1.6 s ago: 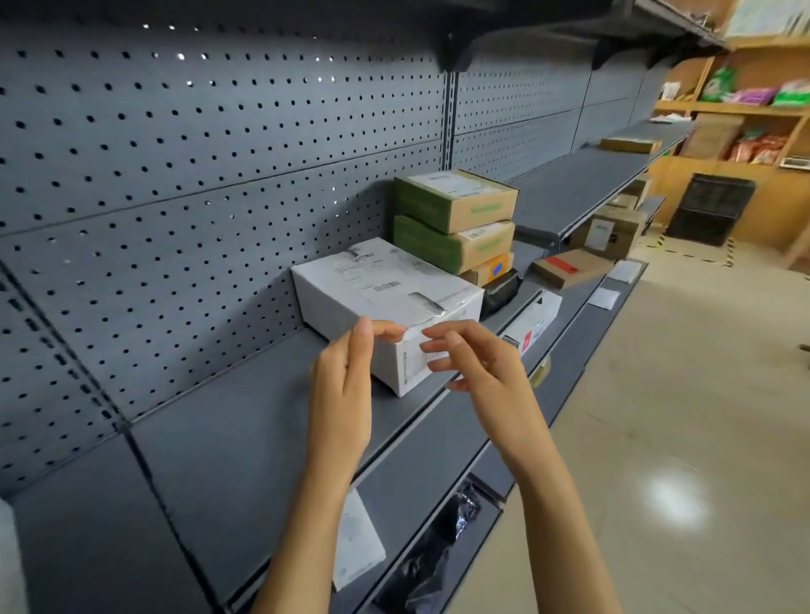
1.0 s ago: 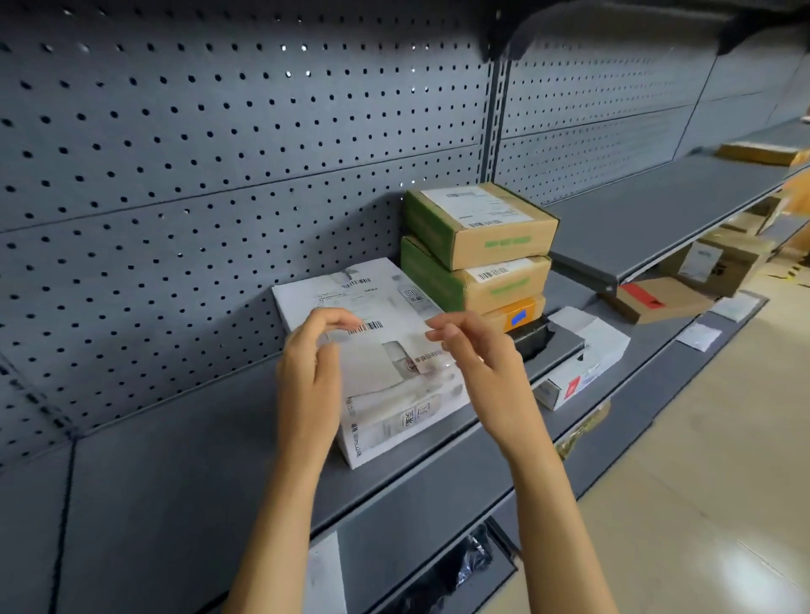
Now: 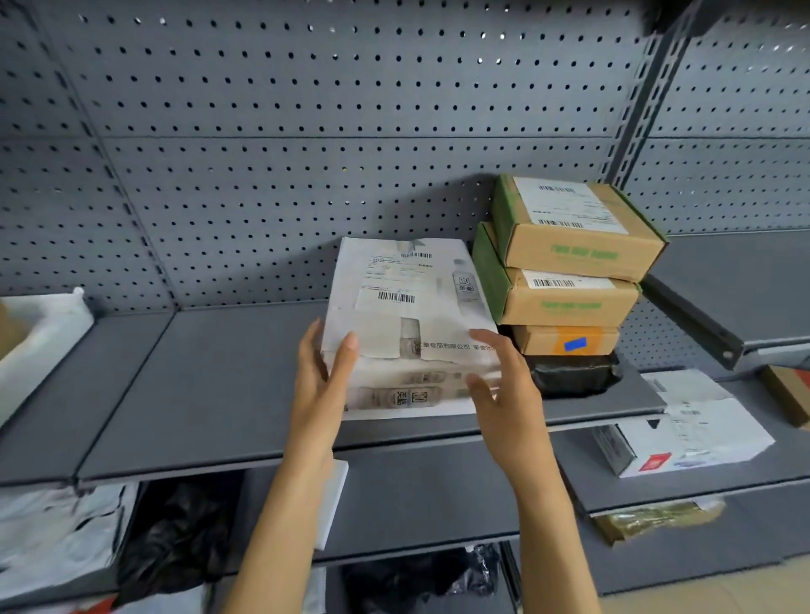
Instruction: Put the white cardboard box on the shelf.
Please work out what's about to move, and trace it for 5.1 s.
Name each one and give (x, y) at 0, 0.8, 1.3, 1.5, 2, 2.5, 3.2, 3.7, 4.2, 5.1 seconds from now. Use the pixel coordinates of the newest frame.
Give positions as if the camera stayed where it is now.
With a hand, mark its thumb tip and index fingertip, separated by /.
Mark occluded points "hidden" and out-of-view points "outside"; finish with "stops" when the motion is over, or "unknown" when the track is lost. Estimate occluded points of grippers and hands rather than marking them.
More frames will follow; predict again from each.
white cardboard box: (408, 323) (311, 308) outside outside outside outside outside outside outside outside
left hand: (353, 336)/(335, 311) (220, 338)/(191, 289) outside outside unknown
right hand: (473, 377)/(468, 331) (384, 332)/(382, 291) outside outside outside outside outside outside outside outside

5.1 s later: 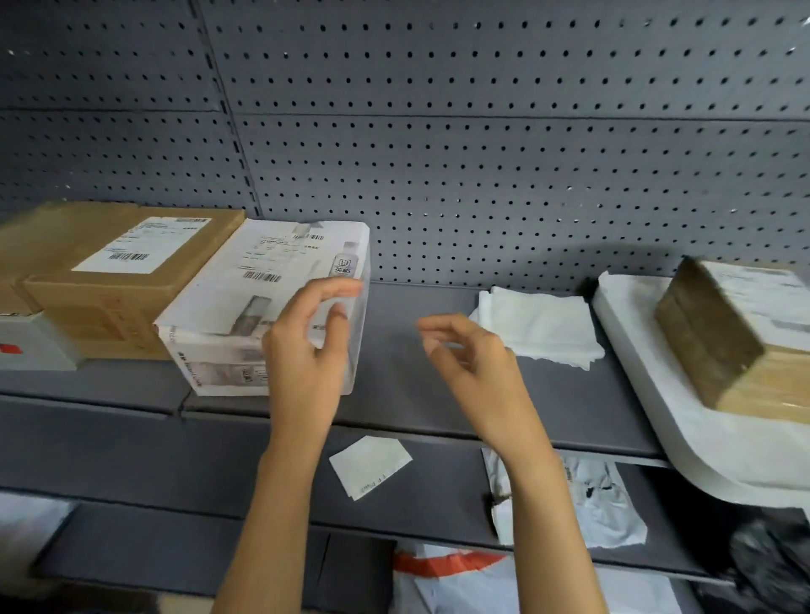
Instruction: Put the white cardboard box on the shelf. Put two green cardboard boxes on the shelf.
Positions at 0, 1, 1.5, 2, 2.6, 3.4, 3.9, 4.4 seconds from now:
left hand: (333, 310)/(356, 290) outside outside outside outside outside outside outside
right hand: (428, 339)/(415, 326) outside outside outside outside outside outside outside

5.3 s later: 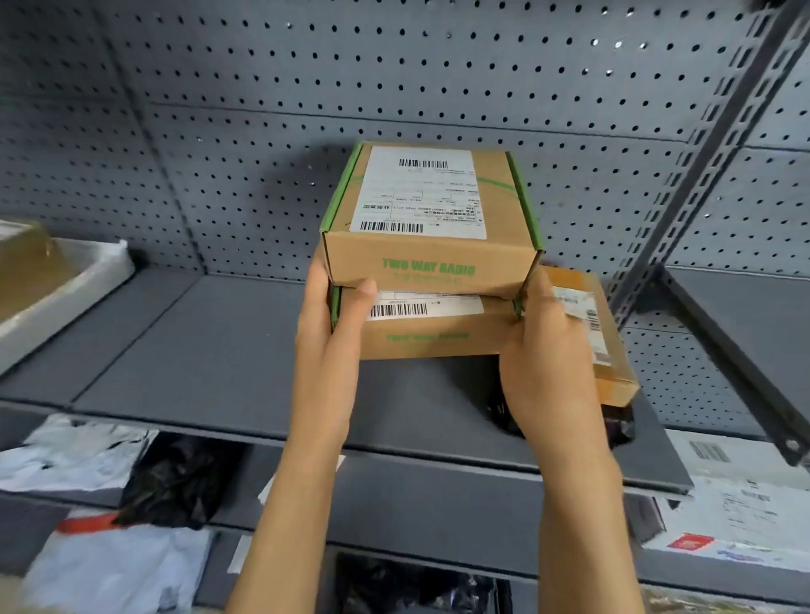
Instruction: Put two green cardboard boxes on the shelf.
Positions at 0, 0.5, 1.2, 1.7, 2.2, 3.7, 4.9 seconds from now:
stack of two green and brown cardboard boxes: (430, 247) (137, 255) outside outside outside outside outside
left hand: (366, 282)/(356, 232) outside outside outside outside outside outside
right hand: (539, 330)/(512, 266) (220, 310)/(190, 234) outside outside outside outside outside

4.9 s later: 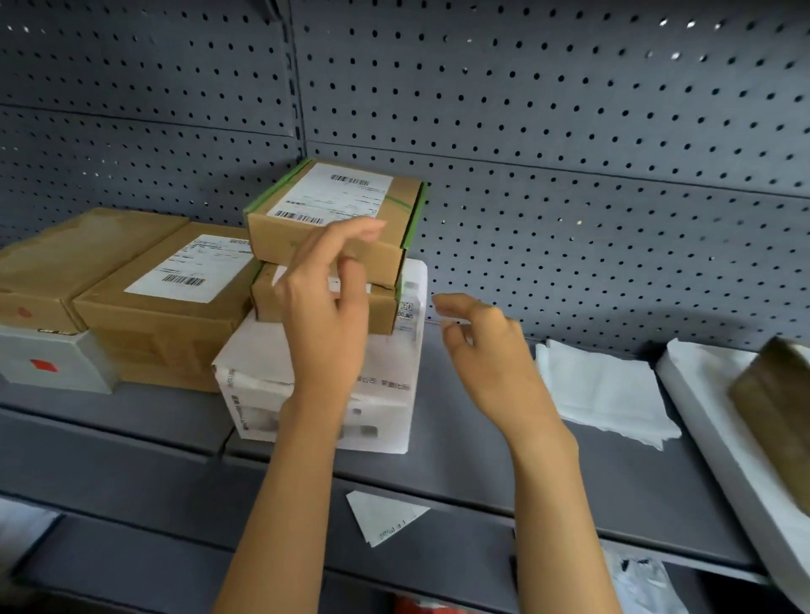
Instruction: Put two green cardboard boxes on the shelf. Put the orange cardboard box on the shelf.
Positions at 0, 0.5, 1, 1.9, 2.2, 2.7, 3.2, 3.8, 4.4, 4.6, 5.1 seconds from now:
left hand: (340, 261)/(373, 220) (735, 385)/outside outside outside outside outside outside outside outside outside unknown
right hand: (452, 324)/(432, 298) outside outside unknown

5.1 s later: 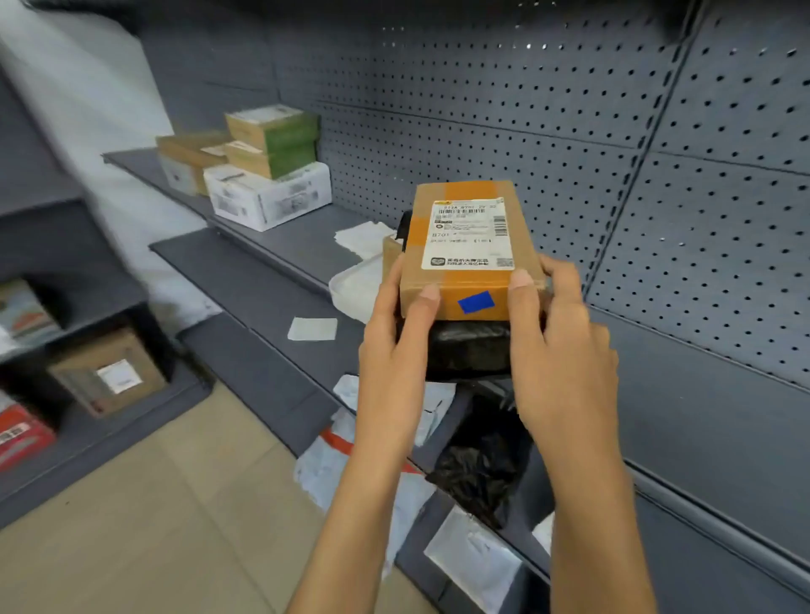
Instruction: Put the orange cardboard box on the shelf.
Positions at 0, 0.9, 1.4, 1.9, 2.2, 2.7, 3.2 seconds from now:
orange cardboard box with black parcel: (468, 260) (200, 173) (155, 149) (124, 130) (141, 132) (203, 121) (225, 123)
left hand: (433, 285)/(424, 248) (167, 193)/(161, 172) (127, 164)/(118, 149) (91, 139)/(87, 127) (105, 138)/(103, 123) (165, 115)/(175, 112) (181, 111)/(201, 125)
right hand: (524, 274)/(524, 255) (211, 162)/(222, 153) (166, 141)/(176, 132) (122, 121)/(135, 114) (135, 127)/(149, 119) (181, 119)/(210, 110) (190, 128)/(223, 115)

